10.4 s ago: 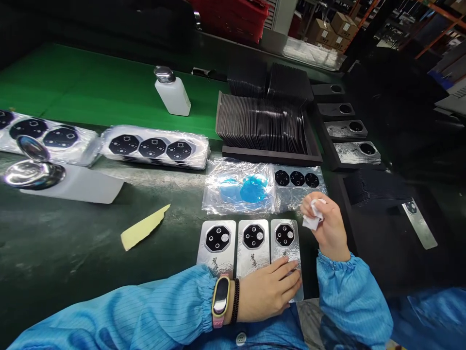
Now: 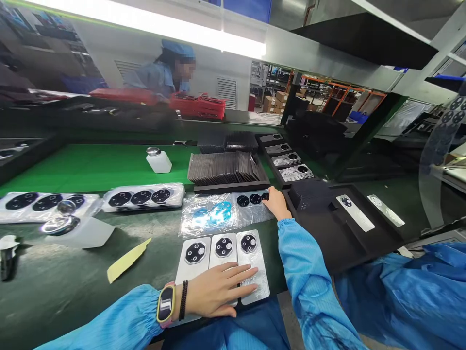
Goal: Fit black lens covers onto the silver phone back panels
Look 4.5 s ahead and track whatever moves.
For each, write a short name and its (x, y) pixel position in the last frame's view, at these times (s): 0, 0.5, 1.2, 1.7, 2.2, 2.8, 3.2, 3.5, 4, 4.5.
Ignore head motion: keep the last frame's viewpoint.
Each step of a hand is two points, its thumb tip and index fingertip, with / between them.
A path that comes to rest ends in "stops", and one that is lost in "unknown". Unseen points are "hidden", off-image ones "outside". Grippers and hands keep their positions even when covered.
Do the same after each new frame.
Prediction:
black octagonal lens cover: (265, 197) (265, 197) (255, 223) (248, 228) (251, 228) (249, 241) stops
left hand: (238, 317)/(256, 288) (245, 313)/(257, 290) (245, 227)/(240, 235) (246, 231)/(238, 238) (246, 243)/(244, 251) (242, 270)/(254, 261) (243, 268)/(253, 260) (244, 267)/(254, 260) stops
right hand: (264, 200)/(266, 192) (258, 197)/(261, 191) (255, 230)/(247, 215) (254, 226)/(253, 219) (252, 222)/(254, 222) (249, 232)/(249, 235) stops

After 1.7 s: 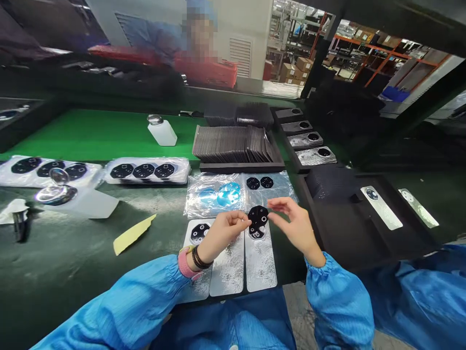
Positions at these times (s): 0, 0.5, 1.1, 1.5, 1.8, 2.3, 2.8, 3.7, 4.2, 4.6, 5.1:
black octagonal lens cover: (258, 216) (261, 215) (257, 228) stops
left hand: (256, 220)/(246, 226) (254, 231)/(252, 240) (249, 258)/(262, 249) (250, 256)/(261, 248) (251, 256)/(262, 248) (252, 254)/(261, 247) (252, 253)/(261, 247) (249, 255)/(261, 247) stops
right hand: (265, 215)/(265, 207) (263, 209)/(264, 208) (259, 219)/(258, 221) (258, 220)/(257, 222) (258, 221)/(257, 222) (259, 221)/(257, 222) (259, 219)/(256, 222) (260, 218)/(257, 225) (263, 218)/(258, 225) (263, 219)/(258, 226) (264, 220)/(260, 229)

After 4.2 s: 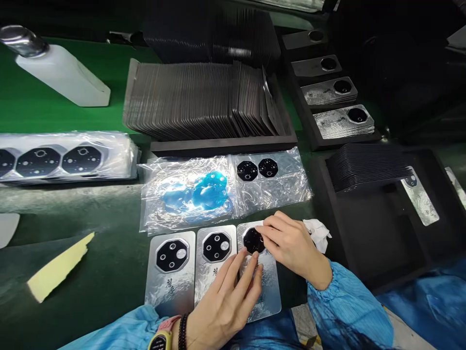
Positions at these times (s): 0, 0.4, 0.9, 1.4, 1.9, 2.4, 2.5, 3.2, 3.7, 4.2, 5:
silver phone back panel: (259, 268) (259, 268) (259, 268) (259, 268) (260, 278) (260, 290) (259, 294) (257, 305) (254, 301) (256, 315) (269, 262)
black octagonal lens cover: (254, 240) (254, 240) (253, 240) (256, 240) (261, 254) (261, 278) (259, 276) (255, 274) (263, 267) (263, 274) (270, 231)
left hand: (249, 285)/(261, 268) (246, 285)/(261, 267) (248, 286)/(260, 268) (245, 284)/(260, 266) (246, 273)/(259, 255) (250, 269)/(260, 280) (251, 267)/(249, 291) (254, 261)/(248, 279) (256, 282)/(250, 303) (256, 288)/(255, 308) (259, 266)/(258, 282)
right hand: (263, 227)/(257, 236) (263, 228)/(256, 236) (264, 230)/(259, 240) (274, 219)/(262, 221) (269, 238)/(272, 237) (270, 261)/(276, 259) (265, 258)/(269, 252) (264, 270)/(259, 260) (278, 265)/(269, 251) (283, 280)/(273, 256) (279, 228)/(269, 218)

